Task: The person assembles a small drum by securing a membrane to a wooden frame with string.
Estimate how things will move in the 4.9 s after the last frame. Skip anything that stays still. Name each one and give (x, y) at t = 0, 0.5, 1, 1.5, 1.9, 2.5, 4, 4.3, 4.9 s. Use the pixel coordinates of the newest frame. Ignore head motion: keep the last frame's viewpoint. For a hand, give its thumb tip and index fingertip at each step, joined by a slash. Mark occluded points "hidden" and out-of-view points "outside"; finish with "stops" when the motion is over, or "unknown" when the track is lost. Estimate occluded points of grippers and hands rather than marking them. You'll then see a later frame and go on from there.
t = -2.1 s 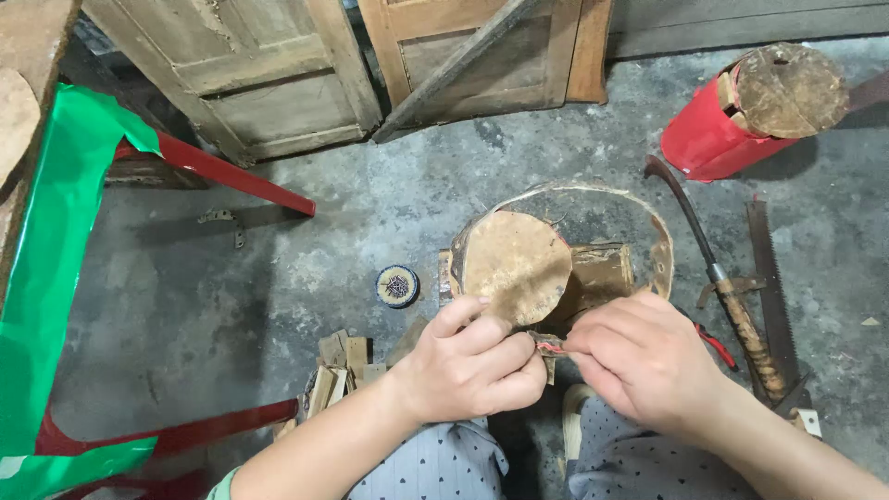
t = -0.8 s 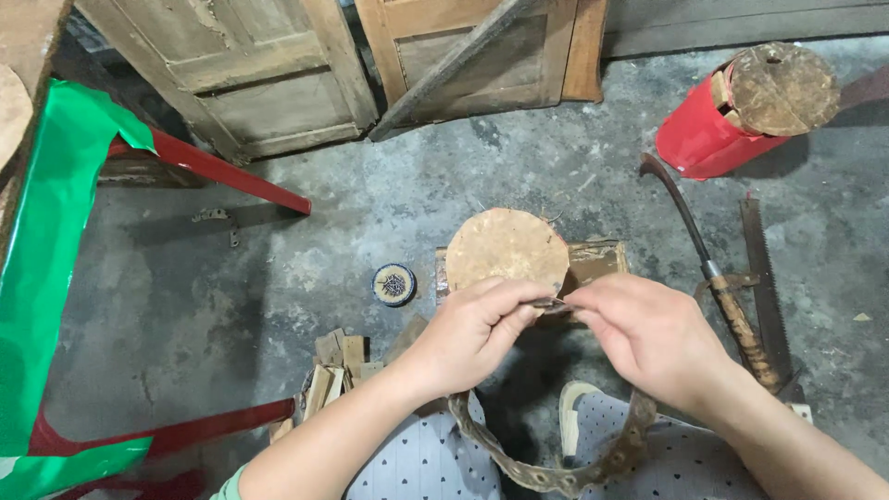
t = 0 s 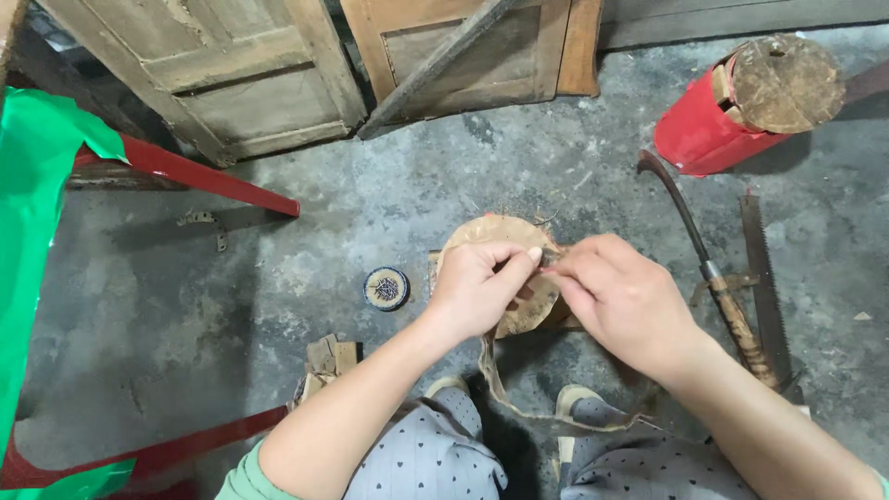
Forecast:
perforated brown hide strip: (572, 426) (560, 435) (567, 420) (573, 415) (573, 421) (569, 428) (575, 448) (575, 446) (547, 424)
right hand: (560, 275)/(559, 269) (550, 271)/(552, 276) (557, 267)/(561, 267) (564, 265)/(567, 264) (558, 269)/(553, 265) (554, 276)/(556, 277) (548, 288)/(549, 286) (547, 283)/(544, 280) (578, 269)/(578, 291)

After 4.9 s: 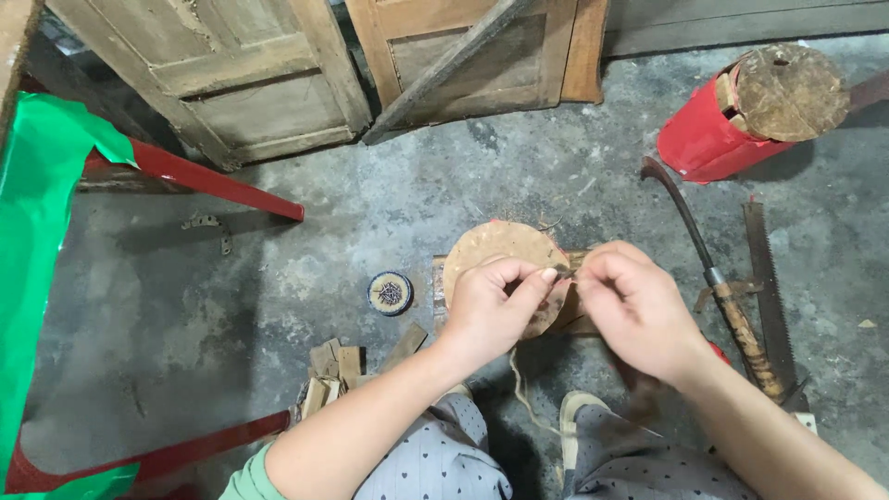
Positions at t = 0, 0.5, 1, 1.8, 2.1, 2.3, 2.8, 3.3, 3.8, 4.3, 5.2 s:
perforated brown hide strip: (556, 431) (586, 462) (580, 473) (552, 437) (553, 459) (556, 449) (539, 436) (526, 416) (519, 359) (536, 343) (448, 314)
short red string: (567, 279) (561, 287) (568, 295) (506, 286) (543, 300) (581, 284) (667, 305) (649, 369) (645, 312) (626, 280) (575, 264)
left hand: (548, 271)/(551, 285) (542, 274)/(545, 287) (536, 280)/(545, 291) (489, 279)/(497, 270) (535, 306)/(536, 290) (528, 315)/(529, 287) (486, 303)/(481, 274) (456, 288)/(446, 248) (408, 250)/(422, 262) (428, 229)/(431, 239) (474, 239)/(477, 230)
right hand: (586, 275)/(586, 297) (572, 294)/(577, 291) (593, 297)/(596, 312) (598, 286)/(618, 217) (539, 309)/(543, 291) (607, 266)/(590, 277) (674, 297)/(666, 263) (617, 287)/(593, 275) (631, 229)/(623, 230) (598, 212)/(588, 207) (518, 228)/(513, 221)

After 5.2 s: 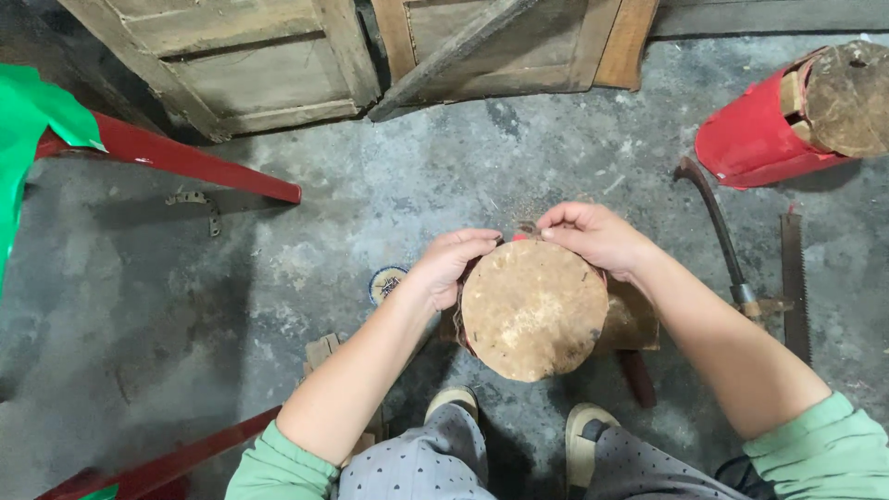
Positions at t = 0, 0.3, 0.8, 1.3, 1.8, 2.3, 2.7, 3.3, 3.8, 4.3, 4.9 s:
small red drum with pale hide head: (533, 308) (533, 308) (533, 308) (533, 308) (533, 308) (533, 308) (533, 308) (533, 308) (533, 308) (546, 340) (559, 314)
perforated brown hide strip: (460, 326) (460, 332) (459, 333) (458, 334) (590, 379) (542, 385) (556, 382) (463, 333) (464, 340) (472, 359) (552, 375)
short red string: (606, 282) (608, 282) (605, 279) (603, 276) hidden hidden hidden (613, 275) (637, 340) (664, 415) (615, 403)
left hand: (494, 247)/(497, 235) (499, 251)/(501, 239) (508, 246)/(514, 242) (513, 248)/(518, 230) (507, 250)/(513, 240) (489, 242)/(494, 233) (495, 240)/(499, 230) (506, 231)/(508, 218) (518, 238)/(518, 251) (495, 248)/(502, 257) (495, 294)/(495, 300)
right hand: (544, 237)/(538, 228) (538, 243)/(531, 242) (534, 251)/(526, 245) (544, 228)/(540, 225) (618, 248)/(603, 258) (597, 238)/(581, 240) (606, 227)/(589, 230) (541, 228)/(539, 219) (538, 219)/(538, 225) (571, 345)/(599, 324) (577, 257)/(572, 220)

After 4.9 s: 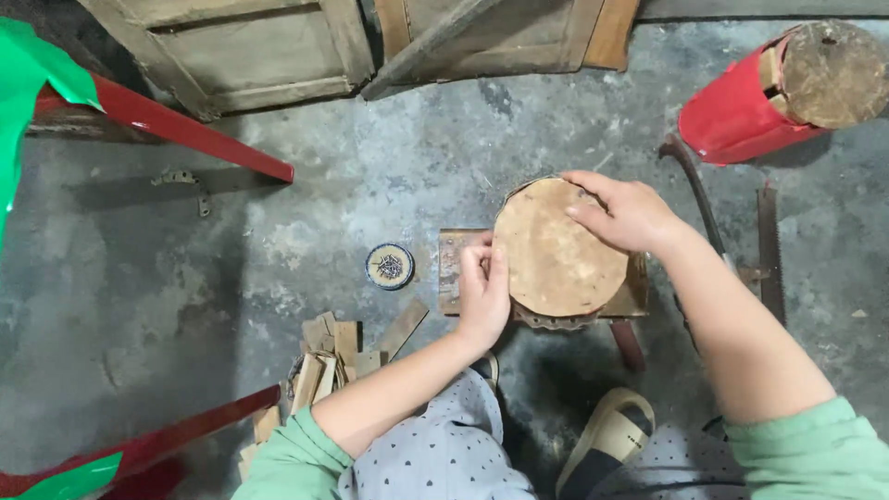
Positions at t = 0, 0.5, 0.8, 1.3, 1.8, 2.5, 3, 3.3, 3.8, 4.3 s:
small red drum with pale hide head: (560, 250) (554, 245) (554, 247) (552, 239) (552, 239) (552, 239) (532, 237) (531, 224) (527, 201) (525, 177)
perforated brown hide strip: (553, 321) (531, 317) (537, 318) (601, 186) (557, 169) (534, 169) (519, 168) (500, 283) (581, 234) (570, 204)
short red string: (613, 348) (583, 347) (568, 346) (567, 341) (567, 335) (531, 350) (512, 372) hidden hidden hidden
left hand: (495, 247)/(495, 255) (491, 237)/(486, 206) (492, 211)/(489, 201) (479, 216)/(491, 196) (468, 227)/(475, 214) (456, 240)/(458, 221) (465, 252)/(459, 246) (475, 252)/(465, 250) (471, 216)/(450, 193) (514, 214)/(482, 179)
right hand: (572, 209)/(566, 175) (621, 279)/(618, 263) (604, 287)/(590, 286) (623, 288)/(619, 279) (613, 261)/(605, 245) (578, 289)/(567, 288) (540, 303)/(539, 295) (554, 273)/(553, 283) (544, 259)/(559, 262) (555, 218)/(553, 210)

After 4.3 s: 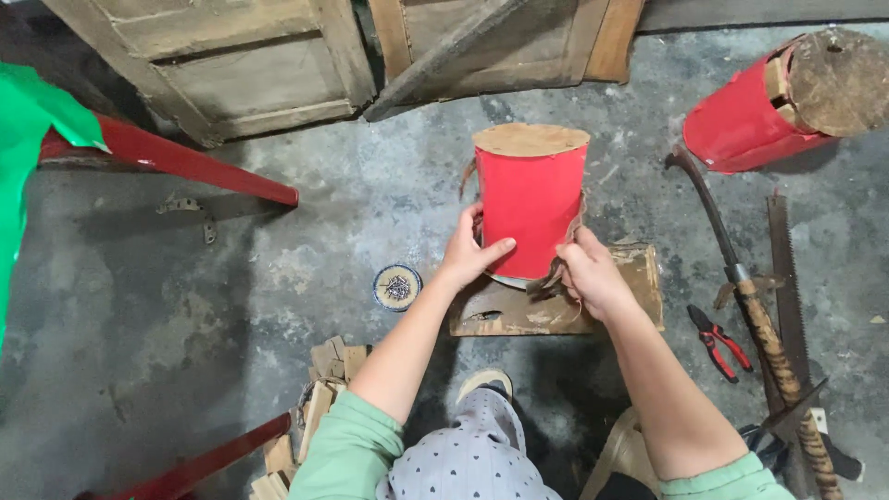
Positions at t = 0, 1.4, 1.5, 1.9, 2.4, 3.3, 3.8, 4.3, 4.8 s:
small red drum with pale hide head: (531, 206) (543, 218) (543, 220) (549, 250) (555, 266) stops
perforated brown hide strip: (574, 231) (576, 273) (579, 285) (560, 170) (514, 195) (625, 267) (567, 334) (585, 320) (548, 329)
left hand: (518, 241)/(484, 204) (493, 196)/(487, 166) (499, 210)/(496, 184) (492, 262)/(485, 203) (505, 264)/(488, 226) (475, 267)/(468, 230) (495, 299)/(487, 284) (519, 293)/(515, 293) (519, 300)/(522, 300)
right hand: (559, 245)/(556, 236) (561, 322)/(566, 277) (569, 330)/(573, 279) (606, 269)/(607, 254) (610, 286)/(601, 264) (620, 278)/(612, 266) (594, 315)/(600, 284) (581, 325)/(602, 314) (567, 333)/(567, 325)

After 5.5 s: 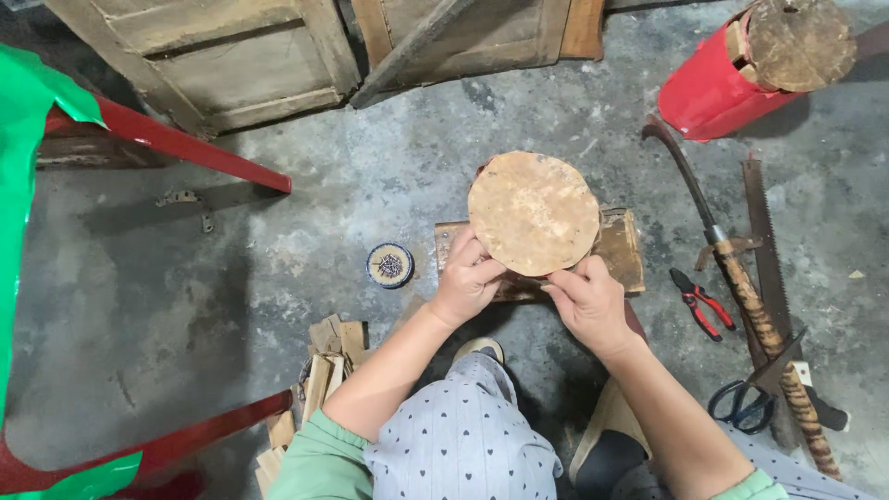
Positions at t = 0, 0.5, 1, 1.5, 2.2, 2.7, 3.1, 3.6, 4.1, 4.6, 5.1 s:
small red drum with pale hide head: (533, 222) (532, 218) (528, 215) (526, 208) (525, 196) stops
perforated brown hide strip: (525, 283) (526, 280) (528, 275) (528, 266) (529, 237) (526, 238) (525, 242) (524, 240) (525, 241) (522, 243) (548, 237)
left hand: (515, 258)/(515, 266) (527, 277)/(520, 266) (522, 262)/(515, 262) (525, 257)/(512, 258) (509, 235)/(508, 227) (515, 229)/(508, 224) (514, 231)/(502, 233) (511, 231)/(503, 232) (512, 231)/(501, 230) (514, 248)/(499, 233) (520, 243)/(505, 236)
right hand: (547, 286)/(552, 282) (544, 275)/(550, 276) (538, 268)/(550, 265) (535, 261)/(546, 257) (551, 240)/(545, 239) (544, 241)/(544, 241) (540, 246)/(543, 245) (541, 246)/(541, 243) (539, 249)/(542, 247) (538, 247)/(539, 246) (561, 268)/(568, 253)

